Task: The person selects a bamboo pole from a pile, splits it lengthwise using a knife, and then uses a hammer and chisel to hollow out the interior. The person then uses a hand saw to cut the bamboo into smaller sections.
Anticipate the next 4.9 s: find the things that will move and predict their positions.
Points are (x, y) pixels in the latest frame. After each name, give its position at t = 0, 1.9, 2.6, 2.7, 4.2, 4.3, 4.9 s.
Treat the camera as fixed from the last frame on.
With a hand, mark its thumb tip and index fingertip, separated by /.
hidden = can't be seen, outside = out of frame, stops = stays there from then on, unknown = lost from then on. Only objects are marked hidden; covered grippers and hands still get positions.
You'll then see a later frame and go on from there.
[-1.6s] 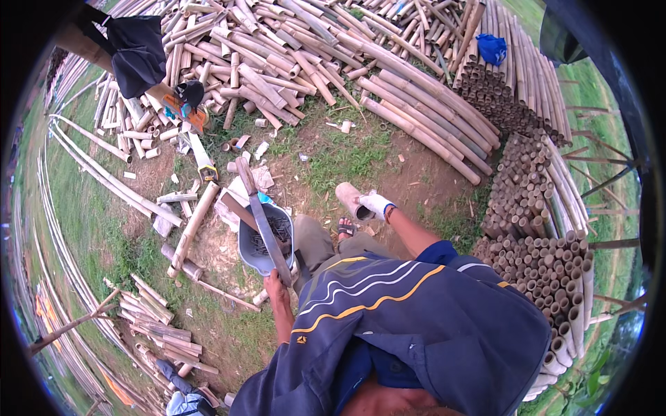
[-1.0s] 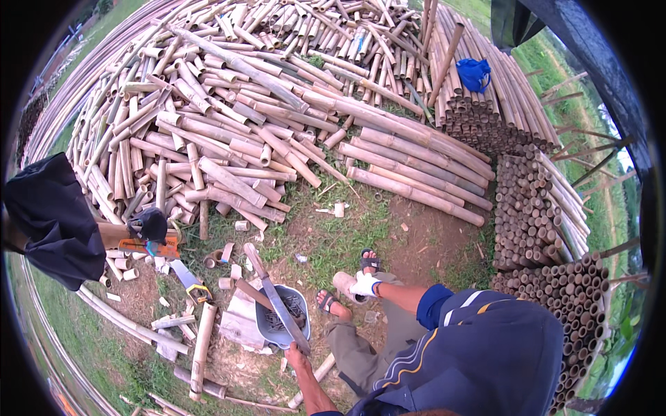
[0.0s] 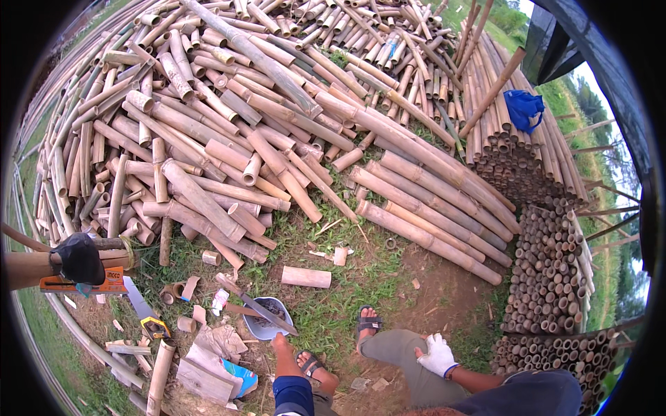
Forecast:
right hand: (415, 351)/(424, 336) (602, 340)/(589, 284) (600, 155)/(591, 146) (554, 189)/(551, 182) (510, 177)/(505, 180) (509, 171)/(504, 173) (482, 82)/(479, 85)

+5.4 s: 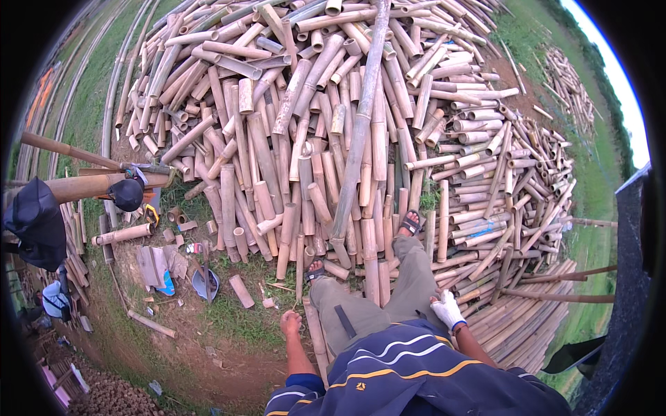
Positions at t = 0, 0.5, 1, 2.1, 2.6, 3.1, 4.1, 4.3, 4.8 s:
tan bamboo tube: (434, 131) (434, 131) (434, 131) (434, 129) (438, 136) (428, 165) (348, 233) (301, 275) (258, 327)
left hand: (292, 312)/(292, 309) (326, 315)/(326, 326) (340, 315)/(324, 330) (424, 142)/(418, 149) (423, 143)/(419, 147) (407, 176)/(392, 168) (373, 244)/(331, 211) (299, 255)/(277, 239) (224, 303)/(242, 290)
right hand: (431, 299)/(438, 291) (428, 277)/(445, 268) (431, 263)/(446, 257) (440, 243)/(443, 238) (440, 237)/(442, 234) (428, 243)/(433, 239) (354, 266)/(362, 234) (336, 301)/(340, 266) (298, 334)/(305, 318)

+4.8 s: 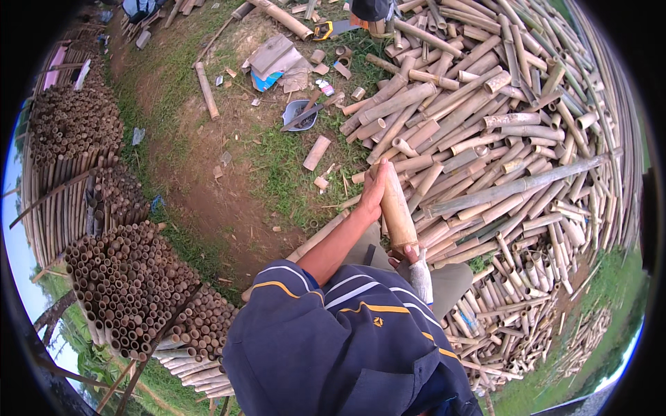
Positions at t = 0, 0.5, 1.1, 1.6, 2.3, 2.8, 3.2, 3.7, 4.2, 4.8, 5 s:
tan bamboo tube: (394, 208) (374, 216) (295, 248) (224, 181) (141, 102) (154, 54) (166, 6) outside outside (233, 8) (241, 16)
left hand: (381, 159)/(386, 166) (371, 174)/(364, 168) (309, 229)/(315, 217) (219, 170)/(235, 154) (144, 109)/(150, 109) (152, 68)/(156, 70) (160, 10)/(163, 12) outside (174, 6)/outside (176, 68)/(175, 73) (192, 74)/(190, 79)
right hand: (408, 245)/(409, 239) (416, 244)/(399, 237) (337, 273)/(335, 260) (283, 207)/(288, 201) (173, 95)/(175, 108) (186, 45)/(185, 56) (198, 8)/(199, 15) (209, 5)/(214, 11) outside/(193, 2) (231, 12)/(243, 11) (245, 20)/(252, 13)

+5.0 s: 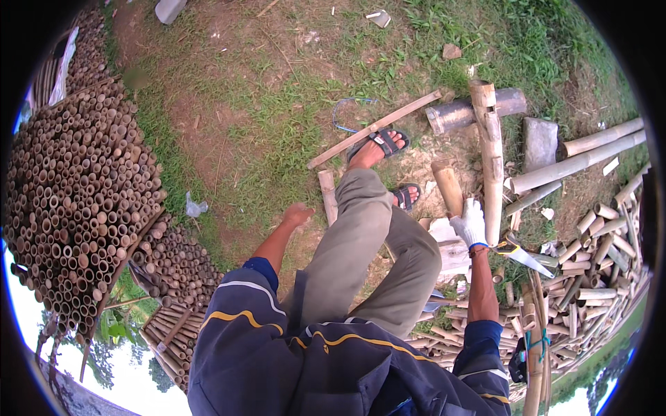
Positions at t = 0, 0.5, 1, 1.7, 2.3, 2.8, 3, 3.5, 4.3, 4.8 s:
tan bamboo tube: (448, 189) (428, 157) (433, 164) stops
left hand: (312, 209)/(305, 210) (384, 148)/(393, 141) (374, 138)/(382, 129) (476, 100)/(499, 98) (505, 82)/(495, 69) (508, 86)/(499, 75) (510, 89)/(502, 79) (510, 90)/(502, 81) (484, 135)/(496, 118) (486, 137)/(491, 113)
right hand: (451, 215)/(466, 195) (440, 176)/(445, 159) (478, 121)/(495, 117) (474, 89)/(485, 89) (471, 85)/(478, 85) (479, 98)/(484, 98) (477, 101)/(486, 101) (479, 117)/(496, 114) (478, 181)/(500, 187) (479, 175)/(498, 177)

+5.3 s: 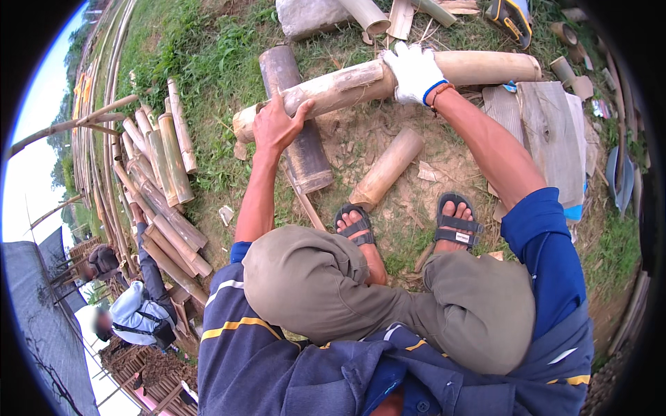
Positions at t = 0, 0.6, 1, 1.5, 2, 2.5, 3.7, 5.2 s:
long knife with wooden handle: (621, 158) (621, 158) (621, 158) (621, 158) (621, 158) (619, 145) (522, 118) (292, 158)
long notched bamboo pole: (383, 79) (387, 75) (384, 74) (401, 63) (394, 75) (394, 79) (388, 77) (388, 77)
left hand: (314, 102)/(282, 110) (306, 105)/(282, 109) (294, 97)/(288, 116) (288, 95)/(282, 114) (273, 105)/(270, 123) (273, 111)/(271, 129) (347, 120)/(329, 73) (304, 164)/(302, 165)
right hand: (396, 88)/(387, 56) (402, 87)/(388, 51) (394, 87)/(382, 50) (385, 86)/(375, 58) (605, 118)/(618, 123) (624, 139)/(629, 148) (577, 156)/(569, 128) (321, 196)/(321, 199)

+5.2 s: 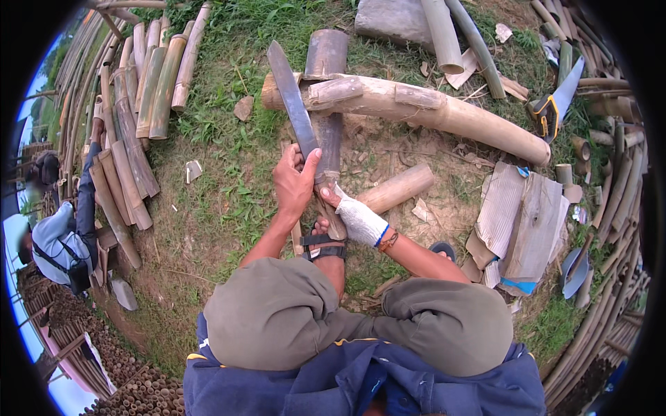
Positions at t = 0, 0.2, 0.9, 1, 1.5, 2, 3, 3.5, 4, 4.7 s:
long knife with wooden handle: (306, 138) (321, 131) (354, 129) (353, 124) (363, 134) (357, 127) (337, 126) (321, 131) (320, 115) (330, 126)
long notched bamboo pole: (414, 105) (414, 105) (414, 105) (414, 105) (416, 105) (421, 103) (432, 94) stops
left hand: (319, 151)/(312, 150) (328, 146)/(324, 142) (360, 145)/(355, 152) (364, 144)/(359, 151) (289, 60)/(278, 58) (277, 66)/(277, 68) (302, 57)/(291, 56) (288, 59)/(290, 61) stops
right hand: (320, 190)/(316, 193) (323, 184)/(322, 183) (372, 184)/(381, 173) (377, 181)/(386, 170) (390, 177)/(389, 183) (395, 194)/(402, 186) (374, 175)/(350, 188) (359, 167)/(361, 167) (376, 148)/(381, 156) (353, 173)/(336, 155)

